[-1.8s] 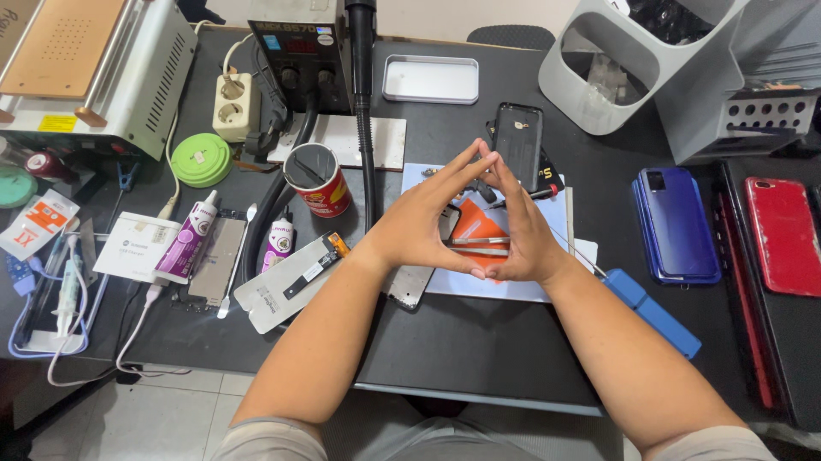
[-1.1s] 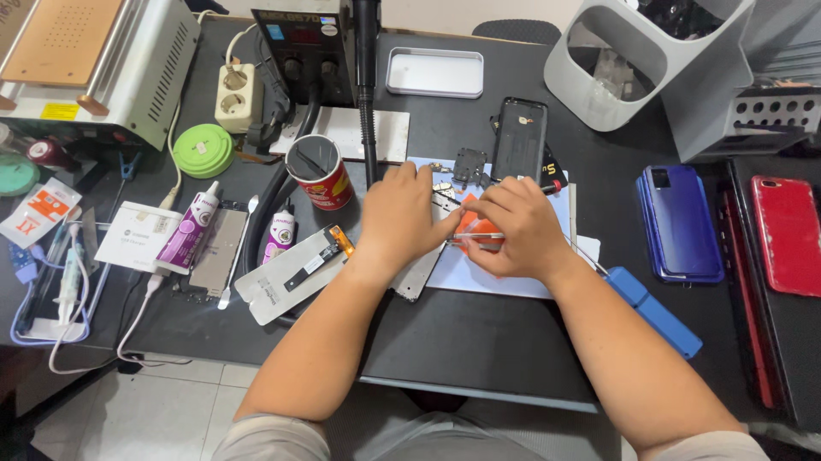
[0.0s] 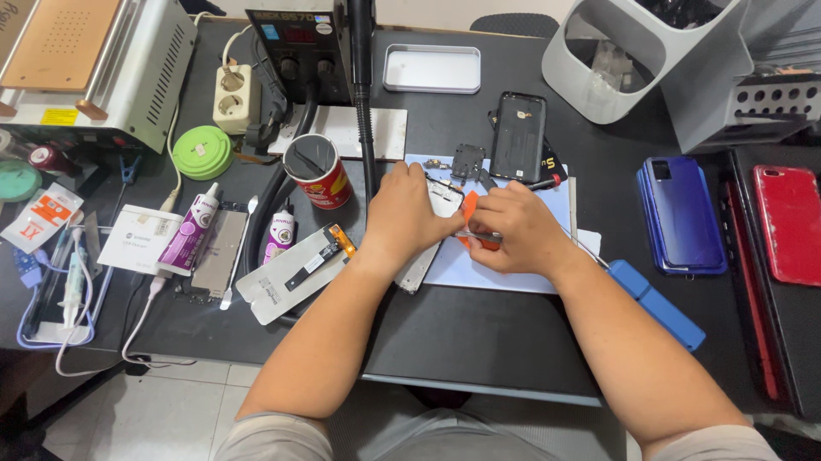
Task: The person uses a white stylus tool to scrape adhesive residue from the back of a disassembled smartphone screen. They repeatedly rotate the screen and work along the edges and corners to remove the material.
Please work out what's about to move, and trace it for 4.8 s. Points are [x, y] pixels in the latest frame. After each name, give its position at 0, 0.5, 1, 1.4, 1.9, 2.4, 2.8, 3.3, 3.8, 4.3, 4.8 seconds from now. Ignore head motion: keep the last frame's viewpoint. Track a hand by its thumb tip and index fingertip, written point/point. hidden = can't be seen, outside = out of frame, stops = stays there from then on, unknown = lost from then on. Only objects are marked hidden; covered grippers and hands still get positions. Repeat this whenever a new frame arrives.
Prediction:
smartphone screen frame with grey backing: [425, 239] [427, 230] [428, 220] [425, 214] [436, 209] [442, 204] [445, 214] [430, 210] [439, 221] [451, 236] [449, 239]
white stylus scraper tool: [477, 234] [471, 232] [470, 228] [472, 217] [488, 219] [501, 212] [516, 212] [527, 198] [525, 195] [583, 182] [585, 189]
left hand: [462, 217]/[419, 182] [465, 206]/[423, 177] [459, 188]/[420, 157] [457, 182]/[419, 152] [461, 172]/[429, 148] [466, 171]/[425, 144] [391, 141]/[468, 143] [381, 135]/[466, 143] [415, 139]/[490, 165] [448, 160]/[505, 199] [453, 166]/[495, 210]
right hand: [476, 243]/[483, 234] [478, 243]/[483, 229] [475, 235]/[477, 226] [466, 244]/[465, 215] [462, 244]/[466, 208] [467, 236]/[469, 208] [482, 229]/[473, 204] [535, 175]/[524, 167] [529, 179]/[534, 145] [545, 174]/[546, 172] [500, 196]/[541, 182]

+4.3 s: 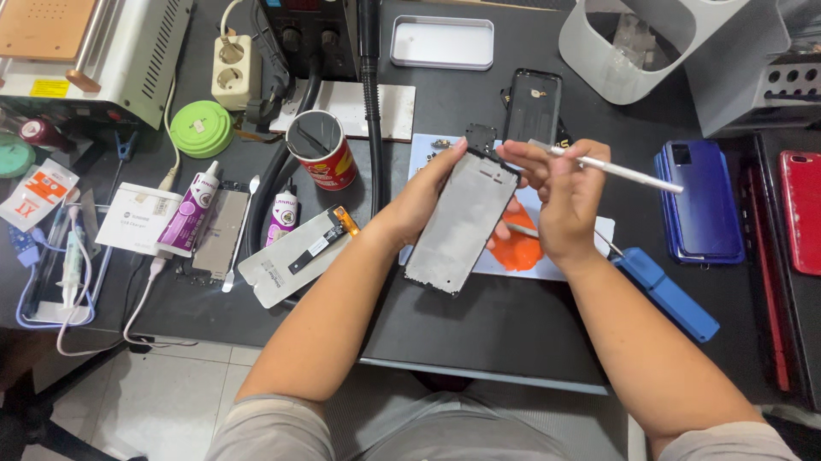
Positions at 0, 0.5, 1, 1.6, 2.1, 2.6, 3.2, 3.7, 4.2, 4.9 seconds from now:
white stylus scraper tool: [607, 166] [608, 173] [603, 169] [580, 195] [576, 195] [574, 201] [569, 203] [578, 199] [578, 199] [571, 202]
left hand: [460, 140]/[519, 182] [465, 146]/[508, 193] [450, 133]/[513, 163] [449, 142]/[511, 169] [451, 141]/[513, 165] [452, 140]/[511, 171] stops
right hand: [563, 156]/[564, 154] [514, 179]/[558, 164] [573, 154]/[561, 146] [524, 177]/[531, 171] [522, 178]/[529, 172] [518, 184]/[525, 176] [515, 186]/[521, 178] [522, 182]/[533, 176] [525, 181]/[532, 175] [517, 183]/[526, 178]

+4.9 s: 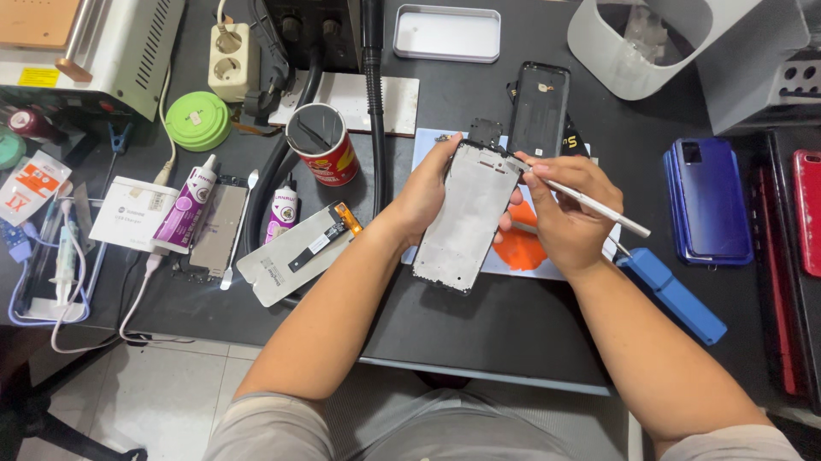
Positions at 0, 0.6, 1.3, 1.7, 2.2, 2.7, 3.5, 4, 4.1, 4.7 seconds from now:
white stylus scraper tool: [581, 199] [576, 203] [605, 187] [573, 189] [566, 189] [573, 203] [566, 198] stops
left hand: [458, 132]/[520, 169] [459, 132]/[522, 162] [460, 135]/[521, 174] [470, 148]/[515, 188] [470, 147]/[514, 183] [466, 139]/[518, 182] [474, 150]/[517, 193] [475, 150]/[519, 191] [477, 153]/[518, 195] [472, 150]/[518, 187]
right hand: [526, 178]/[535, 172] [522, 179]/[533, 174] [584, 160]/[575, 147] [514, 173]/[563, 177] [518, 172]/[556, 181] [548, 175]/[566, 198] [516, 180]/[559, 196] [513, 178]/[557, 197] [512, 177]/[557, 197] [514, 173]/[555, 190]

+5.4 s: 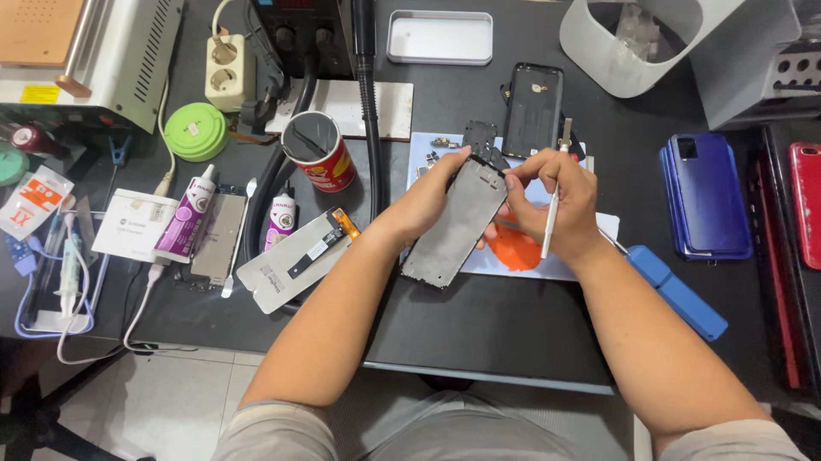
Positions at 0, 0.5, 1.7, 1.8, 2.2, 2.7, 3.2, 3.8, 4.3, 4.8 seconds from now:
white stylus scraper tool: [557, 190] [555, 189] [556, 191] [556, 190] [554, 192] [558, 194] [553, 200] [569, 201] [568, 199] [560, 200]
left hand: [463, 149]/[506, 187] [461, 147]/[506, 187] [467, 151]/[509, 193] [469, 154]/[509, 197] [467, 153]/[508, 196] [460, 147]/[509, 179] [466, 151]/[512, 183] [458, 141]/[523, 180] [459, 143]/[519, 182] [467, 153]/[512, 189]
right hand: [509, 177]/[548, 188] [508, 174]/[547, 186] [506, 176]/[546, 185] [504, 178]/[538, 186] [505, 176]/[547, 191] [513, 173]/[551, 189] [508, 177]/[546, 200] [534, 169]/[558, 197] [530, 170]/[557, 193] [512, 179]/[551, 197]

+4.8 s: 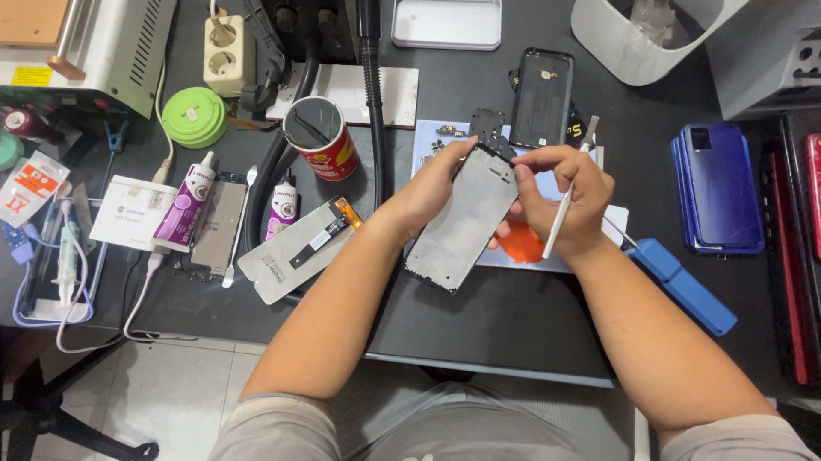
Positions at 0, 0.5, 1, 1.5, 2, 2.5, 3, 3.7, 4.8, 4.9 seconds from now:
right hand: [520, 167]/[561, 185] [515, 167]/[551, 175] [509, 166]/[549, 183] [510, 165]/[551, 185] [511, 166]/[551, 182] [514, 165]/[556, 182] [513, 166]/[554, 182] [509, 168]/[543, 184] [513, 167]/[553, 186] [514, 167]/[554, 185]

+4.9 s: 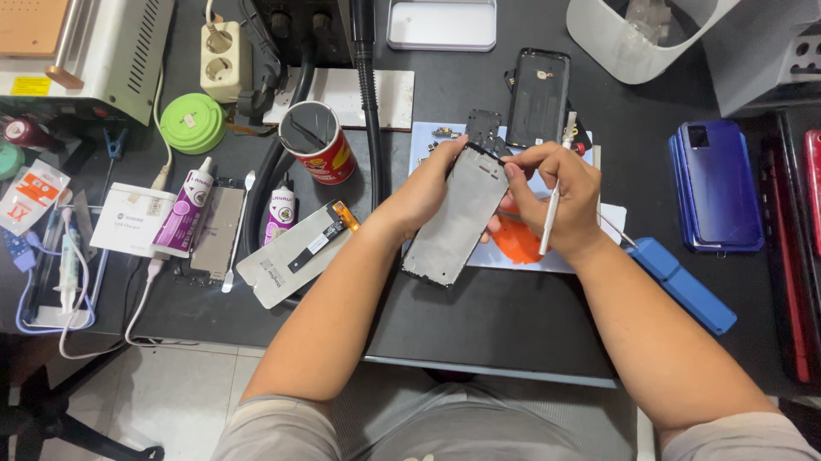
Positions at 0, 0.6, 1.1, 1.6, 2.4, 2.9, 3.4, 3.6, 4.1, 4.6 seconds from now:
white stylus scraper tool: [557, 186] [561, 187] [558, 186] [556, 186] [555, 186] [552, 188] [544, 195] [540, 198] [559, 186] [575, 190]
left hand: [461, 138]/[511, 174] [468, 144]/[515, 182] [465, 145]/[511, 189] [464, 144]/[510, 183] [473, 148]/[515, 191] [476, 154]/[510, 200] [482, 155]/[512, 207] [472, 152]/[505, 197] [461, 140]/[514, 174] [458, 133]/[515, 170]
right hand: [509, 167]/[549, 185] [510, 166]/[552, 185] [508, 167]/[551, 187] [507, 168]/[547, 186] [501, 168]/[547, 187] [500, 172]/[546, 191] [499, 170]/[537, 188] [499, 173]/[534, 191] [510, 166]/[552, 185] [569, 157]/[561, 159]

